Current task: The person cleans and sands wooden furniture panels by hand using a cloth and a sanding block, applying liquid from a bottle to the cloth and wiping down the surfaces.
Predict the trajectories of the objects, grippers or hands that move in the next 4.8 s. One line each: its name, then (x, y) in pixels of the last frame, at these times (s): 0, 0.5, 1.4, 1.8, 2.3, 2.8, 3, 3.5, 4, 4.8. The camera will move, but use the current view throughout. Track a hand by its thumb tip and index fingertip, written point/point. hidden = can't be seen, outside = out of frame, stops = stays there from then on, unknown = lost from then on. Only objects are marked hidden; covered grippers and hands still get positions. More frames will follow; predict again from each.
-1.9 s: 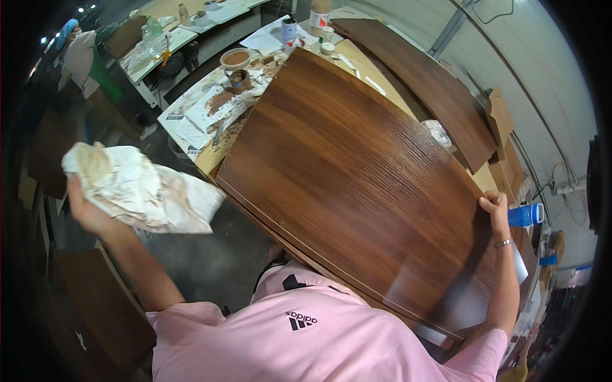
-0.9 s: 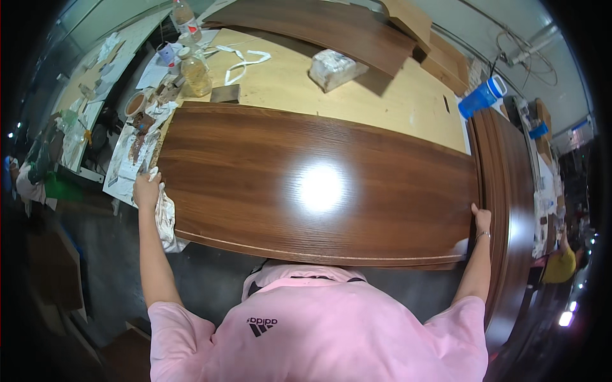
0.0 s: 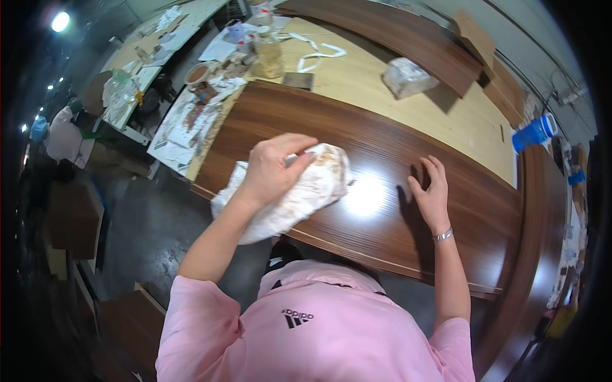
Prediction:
dark brown wooden panel: (368, 181) (368, 181) (368, 181) (368, 181) (368, 181) (389, 189) (393, 200) stops
stained white cloth: (296, 191) (266, 186) (318, 152) (320, 152) (319, 152) (353, 112) (354, 108) (351, 105) (339, 104) (254, 158)
gray sanding block: (297, 81) (297, 81) (318, 86) (244, 63) (253, 97) (243, 107) (259, 73) (252, 74) (188, 182) (350, 96)
left hand: (310, 157)/(311, 141) (200, 139)/(201, 138) (308, 95)/(313, 81) (244, 73)/(247, 53) (249, 110)/(255, 88) (238, 119)/(243, 97) (259, 80)/(262, 64) (251, 83)/(254, 64) (187, 200)/(187, 174) (264, 193)/(283, 162)
right hand: (411, 179)/(423, 160) (314, 155)/(307, 132) (302, 175)/(305, 153) (306, 176)/(308, 155) (310, 175)/(311, 153) (317, 94)/(337, 102) (317, 89)/(336, 102) (317, 86)/(334, 98) (316, 86)/(330, 90) (342, 113)/(367, 94)

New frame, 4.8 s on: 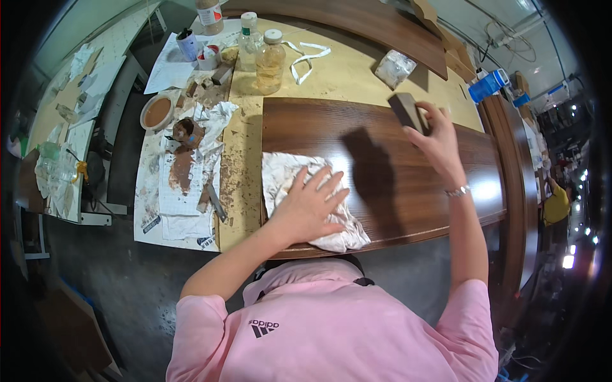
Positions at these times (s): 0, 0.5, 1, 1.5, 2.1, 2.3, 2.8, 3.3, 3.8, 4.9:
stained white cloth: (306, 199) (305, 206) (312, 184) (365, 157) (361, 157) (369, 138) (389, 127) (388, 127) (383, 120) (377, 117)
gray sanding block: (406, 113) (326, 94) (351, 100) (407, 111) (486, 134) (469, 127) (485, 135) (495, 182) (498, 217) (501, 219)
left hand: (340, 229)/(345, 190) (339, 229)/(342, 198) (336, 205)/(342, 176) (381, 169)/(382, 147) (372, 167)/(370, 144) (376, 143)/(377, 117) (399, 127)/(392, 114) (397, 124)/(391, 111) (390, 116)/(382, 105) (385, 113)/(372, 105)
right hand: (407, 131)/(417, 107) (319, 105)/(323, 93) (349, 114)/(352, 99) (413, 123)/(414, 110) (487, 136)/(489, 135) (474, 132)/(475, 129) (486, 137)/(489, 138) (496, 183)/(501, 181) (501, 216)/(503, 216) (501, 221)/(511, 217)

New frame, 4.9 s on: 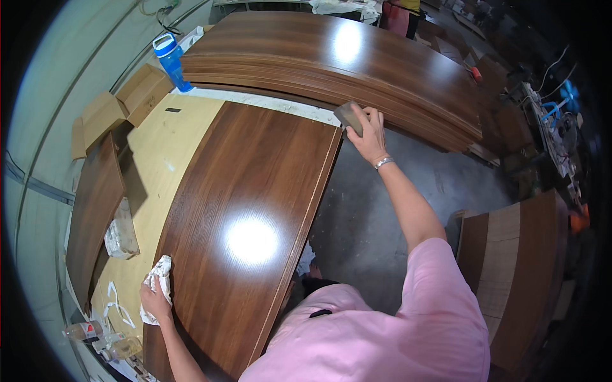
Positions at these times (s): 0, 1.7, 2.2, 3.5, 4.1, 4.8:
stained white cloth: (158, 286) outside (166, 346) (172, 336) (171, 335) (170, 323)
gray sanding block: (349, 117) outside (167, 379) stops
left hand: (155, 278)/(149, 281) outside outside outside outside outside
right hand: (348, 129)/(351, 105) outside (178, 343)/(165, 329) (174, 329)/(174, 324) (175, 328)/(175, 323) (176, 316)/(175, 310)

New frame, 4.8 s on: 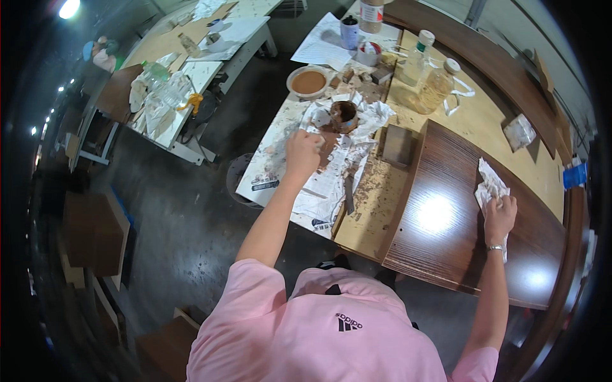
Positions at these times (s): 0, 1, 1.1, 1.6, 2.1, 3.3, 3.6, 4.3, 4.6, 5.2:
stained white cloth: (491, 191) (491, 195) (492, 196) (492, 196) (496, 199) (491, 199) (492, 198) (492, 196) (491, 196) (464, 197)
small brown-stained sponge piece: (318, 139) (348, 135) (319, 138) (308, 145) (323, 145) (416, 131) (385, 225) (385, 225) (359, 260) (469, 244)
left hand: (315, 149)/(319, 141) (345, 145)/(343, 131) (316, 144)/(319, 131) (307, 152)/(309, 144) (321, 151)/(322, 140) (408, 136)/(417, 124) (370, 229)/(388, 222) (371, 230)/(387, 222) (347, 266)/(362, 259) (462, 232)/(467, 235)
right hand: (495, 200)/(500, 201) (480, 220)/(488, 205) (474, 223)/(487, 208) (479, 222)/(490, 209) (483, 222)/(492, 210) (478, 223)/(491, 213) (482, 222)/(493, 212) (483, 215)/(493, 207) (483, 215)/(493, 207) (469, 253)/(468, 233)

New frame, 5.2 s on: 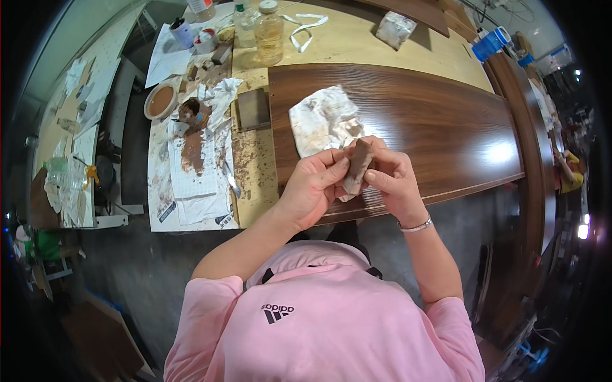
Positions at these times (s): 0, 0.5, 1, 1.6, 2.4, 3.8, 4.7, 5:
stained white cloth: (325, 122) (345, 161) (273, 91) (284, 187) (298, 153) (296, 158) (377, 101) (382, 88)
small brown-stained sponge piece: (358, 165) (415, 142) (401, 153) (405, 156) (346, 80) (344, 62) (448, 80) (485, 93)
left hand: (342, 157)/(355, 157) (340, 198)/(361, 175) (267, 107)/(269, 87) (283, 204)/(282, 193) (302, 179)/(301, 160) (299, 182)/(297, 167) (380, 116)/(384, 98) (394, 104)/(397, 85)
right hand: (365, 175)/(353, 155) (421, 147)/(413, 133) (406, 157)/(399, 144) (410, 160)/(404, 144) (347, 81)/(346, 81) (345, 68)/(347, 71) (450, 84)/(450, 84) (485, 94)/(485, 94)

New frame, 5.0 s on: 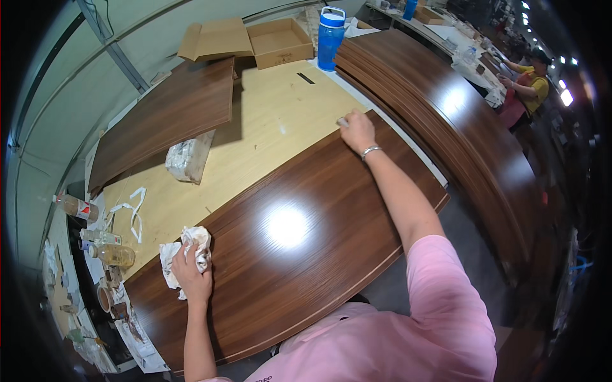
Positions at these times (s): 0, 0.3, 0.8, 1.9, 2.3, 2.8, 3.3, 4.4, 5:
dark brown wooden panel: (292, 239) (292, 239) (292, 239) (292, 239) (292, 239) (292, 239) (292, 239) (317, 219) (333, 218)
stained white cloth: (187, 256) (186, 259) (334, 137) (258, 187) (267, 182) (266, 179) (330, 138) stops
small brown-stained sponge piece: (343, 122) (375, 104) (384, 107) (373, 105) (374, 114) (431, 176) (456, 213) (426, 236) (440, 221)
left hand: (206, 261)/(194, 246) (202, 264)/(192, 250) (345, 145)/(348, 125) (274, 188)/(269, 167) (284, 183)/(277, 164) (275, 180)/(272, 162) (342, 148)/(341, 126) (324, 143)/(318, 133) (324, 143)/(318, 131)
right hand: (343, 125)/(345, 124) (375, 108)/(377, 107) (380, 104)/(383, 105) (369, 104)/(372, 103) (370, 114)/(372, 114) (434, 180)/(430, 172) (456, 220)/(456, 210) (422, 240)/(429, 230) (437, 221)/(443, 214)

